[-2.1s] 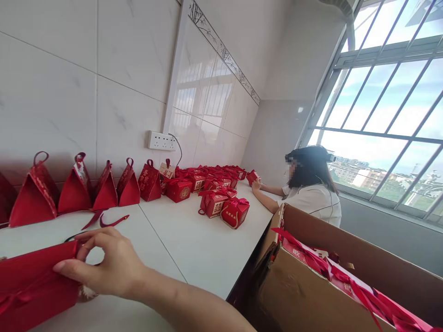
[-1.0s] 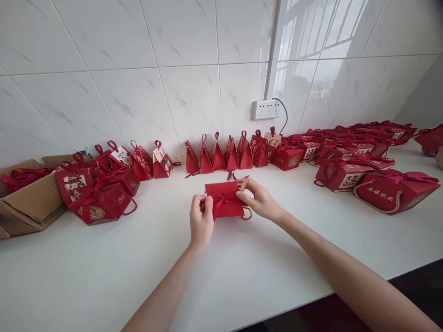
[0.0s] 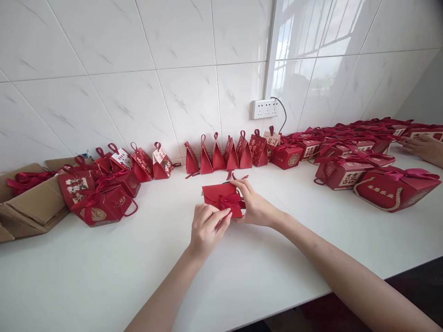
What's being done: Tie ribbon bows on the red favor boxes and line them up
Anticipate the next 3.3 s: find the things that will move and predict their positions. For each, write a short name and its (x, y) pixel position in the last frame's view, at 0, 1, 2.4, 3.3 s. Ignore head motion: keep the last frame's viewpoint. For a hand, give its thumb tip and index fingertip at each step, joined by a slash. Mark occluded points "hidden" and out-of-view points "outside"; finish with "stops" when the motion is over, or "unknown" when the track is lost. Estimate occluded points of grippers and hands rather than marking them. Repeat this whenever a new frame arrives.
plain-topped red favor box with ribbon bow: (223, 200) (222, 201) (370, 215) hidden
left hand: (227, 212)/(231, 213) (228, 216)/(229, 218) (209, 203)/(206, 208) unknown
right hand: (233, 218)/(227, 182) (232, 217)/(227, 182) (362, 244)/(440, 194) unknown

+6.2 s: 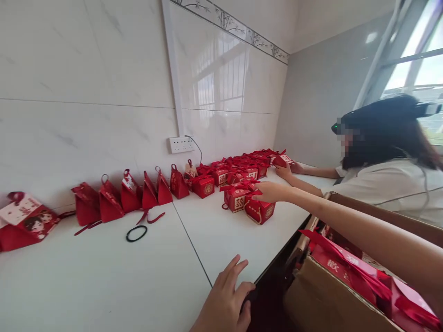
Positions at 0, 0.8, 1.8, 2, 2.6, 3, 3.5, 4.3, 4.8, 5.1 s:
red favor box with printed lid, double-happiness panel and red cord handles: (237, 197) (144, 254) (119, 256) (116, 260) (114, 268) (111, 268) (110, 275) (105, 272) (106, 271) (113, 267)
left hand: (238, 300)/(254, 290) (80, 271)/(100, 255) (66, 297)/(80, 267) (35, 293)/(43, 291) (68, 285)/(58, 305) (64, 286)/(53, 308) (51, 295)/(36, 320) (84, 311)/(92, 310) (80, 313)/(84, 316) (49, 294)/(45, 306)
right hand: (252, 196)/(254, 192) (151, 278)/(119, 244) (116, 257)/(124, 244) (112, 262)/(122, 247) (110, 260)/(131, 253) (110, 257)/(128, 260) (106, 307)/(112, 244) (102, 308)/(110, 247) (105, 302)/(110, 248) (107, 297)/(115, 246)

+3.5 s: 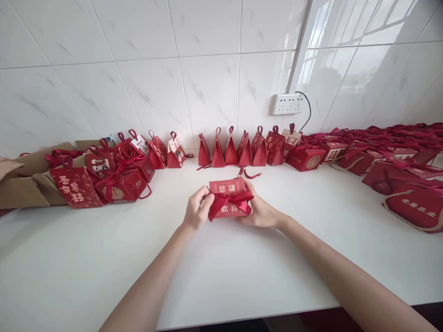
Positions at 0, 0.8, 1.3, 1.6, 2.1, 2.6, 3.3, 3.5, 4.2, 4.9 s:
red favor box with printed lid, double-happiness panel and red cord handles: (229, 199) (227, 195) (228, 195) (230, 195) (245, 181) (234, 184) (247, 175) (244, 177) (240, 180) (240, 180)
left hand: (213, 193)/(205, 203) (237, 213)/(244, 215) (234, 212)/(240, 216) (210, 192)/(208, 198) (214, 193)/(210, 201) (223, 198)/(210, 176) (226, 204)/(226, 193) (254, 221)/(254, 199) (240, 205)/(242, 195) (240, 206)/(243, 196)
right hand: (238, 219)/(238, 175) (234, 217)/(238, 177) (235, 215)/(237, 178) (236, 213)/(238, 178) (252, 180)/(236, 188) (252, 180)/(229, 187) (254, 177)/(243, 176) (261, 177)/(236, 182) (258, 179)/(232, 182) (258, 179)/(232, 183)

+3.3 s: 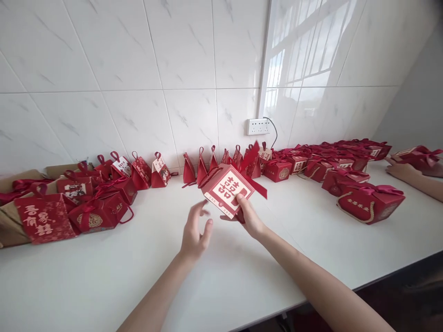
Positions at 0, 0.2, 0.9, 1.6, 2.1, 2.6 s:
left hand: (211, 219)/(211, 208) (237, 232)/(235, 211) (223, 218)/(224, 209) (223, 219)/(225, 209) (224, 219)/(225, 209) (226, 221)/(229, 214)
right hand: (233, 192)/(225, 191) (241, 191)/(220, 197) stops

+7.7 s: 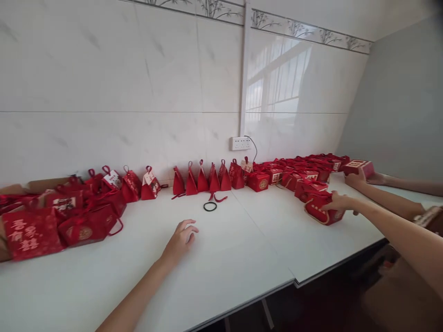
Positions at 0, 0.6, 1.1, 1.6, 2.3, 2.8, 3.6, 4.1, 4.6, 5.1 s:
red favor box with gold emblem and gold rope handles: (325, 208) (204, 222) (194, 219) (208, 216) (200, 218) (197, 218) (188, 227) (190, 224) (194, 226) (196, 225)
left hand: (191, 234)/(198, 236) (182, 220)/(184, 211) (186, 222)/(182, 220) (185, 218)/(186, 217) (185, 213)/(181, 224) (185, 213)/(182, 223) (139, 206)/(136, 214) (120, 209)/(122, 212) (123, 213)/(121, 219) (124, 211)/(118, 222)
right hand: (322, 205)/(329, 195) (218, 232)/(196, 200) unknown

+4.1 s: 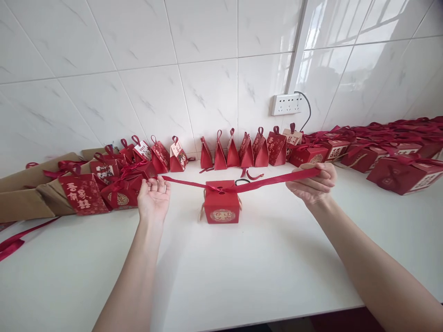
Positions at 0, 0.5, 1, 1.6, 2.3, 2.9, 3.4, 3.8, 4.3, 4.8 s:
red favor box with gold emblem and gold rope handles: (222, 203) (227, 205) (231, 205) (233, 208) (238, 214) (235, 216) (235, 220) (236, 221) (245, 224) (246, 225)
left hand: (146, 178)/(147, 182) (149, 183)/(148, 189) (147, 181)/(144, 192) (220, 198)/(215, 201) (220, 195)/(216, 204) (219, 193)/(211, 204) (219, 198)/(209, 207) (223, 202)/(213, 211) (226, 206)/(219, 211) (227, 210)/(224, 215)
right hand: (314, 167)/(329, 179) (311, 165)/(323, 182) (310, 159)/(322, 176) (243, 188)/(242, 187) (249, 187)/(258, 206) (249, 202)/(261, 208) (252, 212)/(267, 214) (251, 203)/(252, 209) (238, 199)/(232, 208) (236, 203)/(234, 201)

